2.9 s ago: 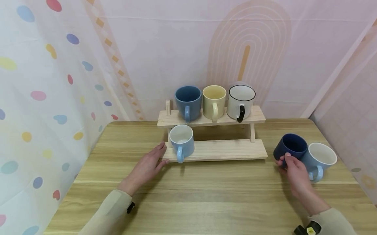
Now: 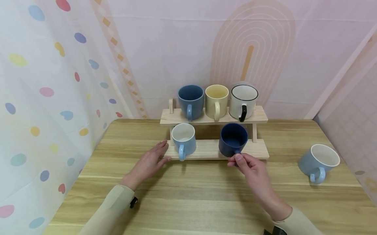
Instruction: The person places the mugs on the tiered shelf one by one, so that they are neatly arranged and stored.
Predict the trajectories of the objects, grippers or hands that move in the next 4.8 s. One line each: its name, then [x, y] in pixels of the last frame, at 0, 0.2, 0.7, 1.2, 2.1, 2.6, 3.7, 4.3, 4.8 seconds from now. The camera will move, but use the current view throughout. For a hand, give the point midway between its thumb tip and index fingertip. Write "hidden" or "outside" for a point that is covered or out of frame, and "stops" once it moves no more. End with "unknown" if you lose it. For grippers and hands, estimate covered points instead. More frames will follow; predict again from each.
navy blue mug: [233, 140] [228, 140] [218, 142] [213, 141] [210, 137] stops
right hand: [224, 156] [218, 157] [207, 157] [201, 155] [197, 150] [197, 149] [205, 146] [236, 147] [276, 147]

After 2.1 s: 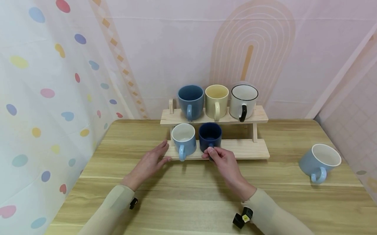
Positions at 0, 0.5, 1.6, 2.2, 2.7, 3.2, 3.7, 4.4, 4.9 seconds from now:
right hand: [198, 150] [197, 149] [205, 147] [236, 147] [277, 147] [309, 156] [328, 170] unknown

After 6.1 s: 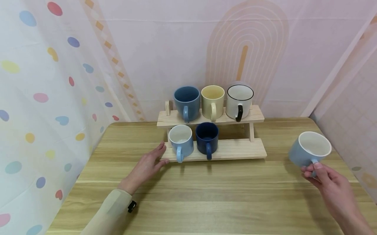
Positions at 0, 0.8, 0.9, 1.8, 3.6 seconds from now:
light blue mug with white interior: [310, 151] [292, 144] [289, 144] [255, 142] [234, 139]
right hand: [300, 168] [284, 164] [280, 164] [249, 159] [225, 151]

